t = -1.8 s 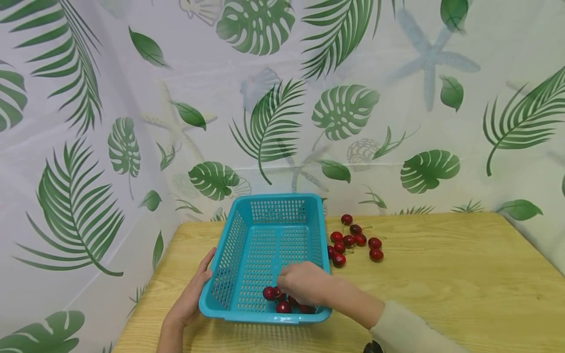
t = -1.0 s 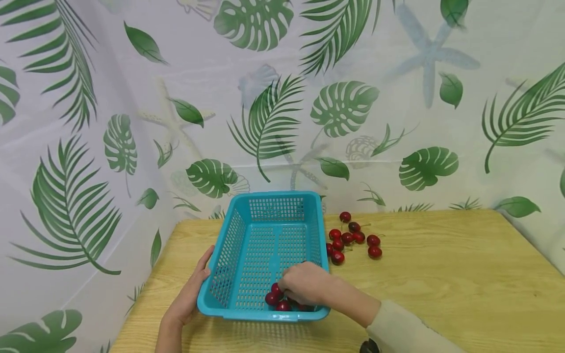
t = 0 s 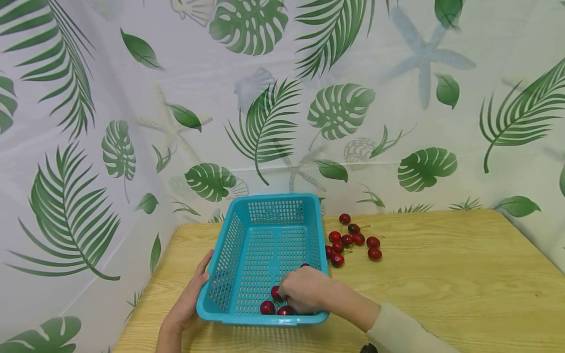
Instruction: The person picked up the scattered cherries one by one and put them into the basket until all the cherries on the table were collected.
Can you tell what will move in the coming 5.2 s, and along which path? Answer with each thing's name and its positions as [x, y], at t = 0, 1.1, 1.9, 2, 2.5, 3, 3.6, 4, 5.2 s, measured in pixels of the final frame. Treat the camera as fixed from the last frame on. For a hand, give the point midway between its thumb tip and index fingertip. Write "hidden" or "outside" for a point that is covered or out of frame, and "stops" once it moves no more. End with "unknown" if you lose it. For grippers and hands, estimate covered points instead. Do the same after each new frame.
red cherry: [337, 260] [337, 260] [337, 260] [337, 260] [337, 260] [336, 261] [339, 252] [345, 241] [290, 253]
right hand: [297, 291] [291, 280] [335, 231] [343, 232] [356, 249] [356, 250] [360, 243] [364, 232] [319, 243]

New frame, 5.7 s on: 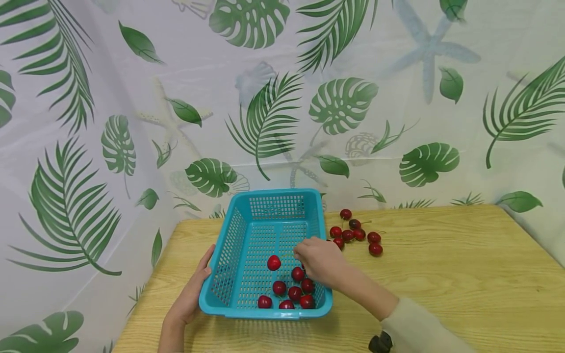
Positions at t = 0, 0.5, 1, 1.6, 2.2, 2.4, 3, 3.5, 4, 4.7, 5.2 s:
red cherry: [274, 263] [274, 268] [283, 274] stops
right hand: [304, 251] [303, 254] [310, 258] [309, 254] [307, 255] [307, 254] [305, 254] [299, 247] [331, 223] [391, 228] [389, 229]

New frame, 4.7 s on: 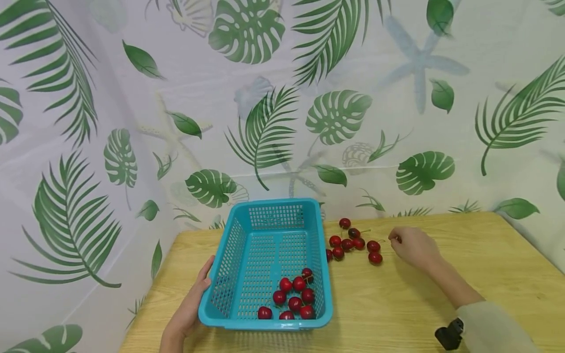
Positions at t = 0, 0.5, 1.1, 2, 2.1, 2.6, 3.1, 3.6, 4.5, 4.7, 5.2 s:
red cherry: [373, 246] [373, 246] [372, 247] [372, 243] [371, 241] [355, 228] [315, 236] [288, 260] [273, 285] stops
right hand: [390, 235] [388, 236] [385, 240] [391, 241] [390, 239] [377, 228] [341, 233] [316, 254] [297, 280] [298, 282] [304, 281]

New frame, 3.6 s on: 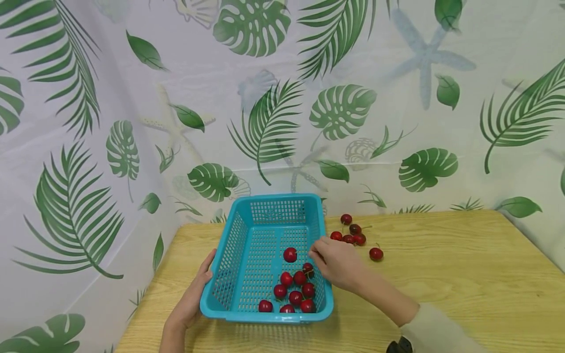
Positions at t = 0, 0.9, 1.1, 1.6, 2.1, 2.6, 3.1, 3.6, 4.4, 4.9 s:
red cherry: [290, 255] [274, 279] [276, 278] [278, 277] [279, 271] [275, 278] stops
right hand: [317, 250] [298, 275] [299, 277] [305, 276] [303, 267] [302, 273] [298, 273] [297, 274] [293, 274] [291, 256]

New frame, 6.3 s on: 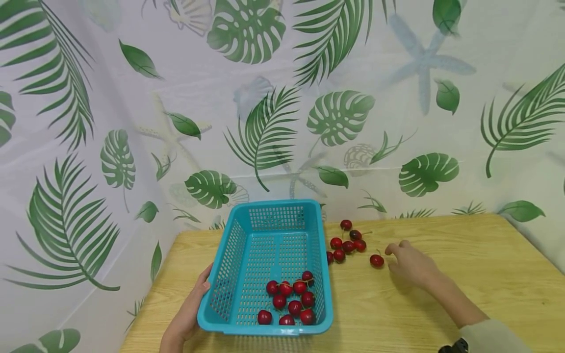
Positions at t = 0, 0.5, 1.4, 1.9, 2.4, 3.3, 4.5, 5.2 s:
red cherry: [377, 261] [377, 261] [376, 258] [376, 253] [354, 242] [278, 280] [261, 306] [262, 306]
right hand: [388, 253] [393, 254] [387, 254] [390, 253] [370, 247] [303, 277] [288, 295] [286, 296]

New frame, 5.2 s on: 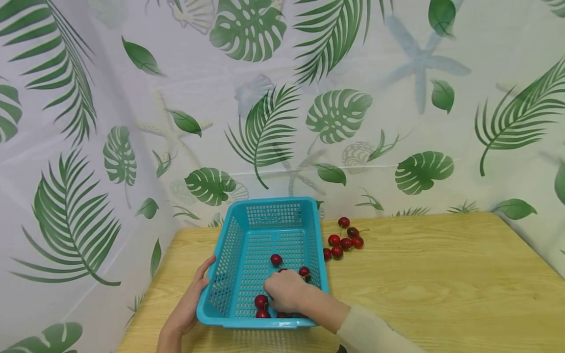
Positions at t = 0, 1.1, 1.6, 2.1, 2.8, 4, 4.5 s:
dark red cherry: [353, 232] [353, 232] [353, 232] [356, 234] [364, 230] [320, 220] [275, 256]
right hand: [285, 291] [384, 233] [369, 228] [371, 233] [382, 237] [343, 230] [305, 257]

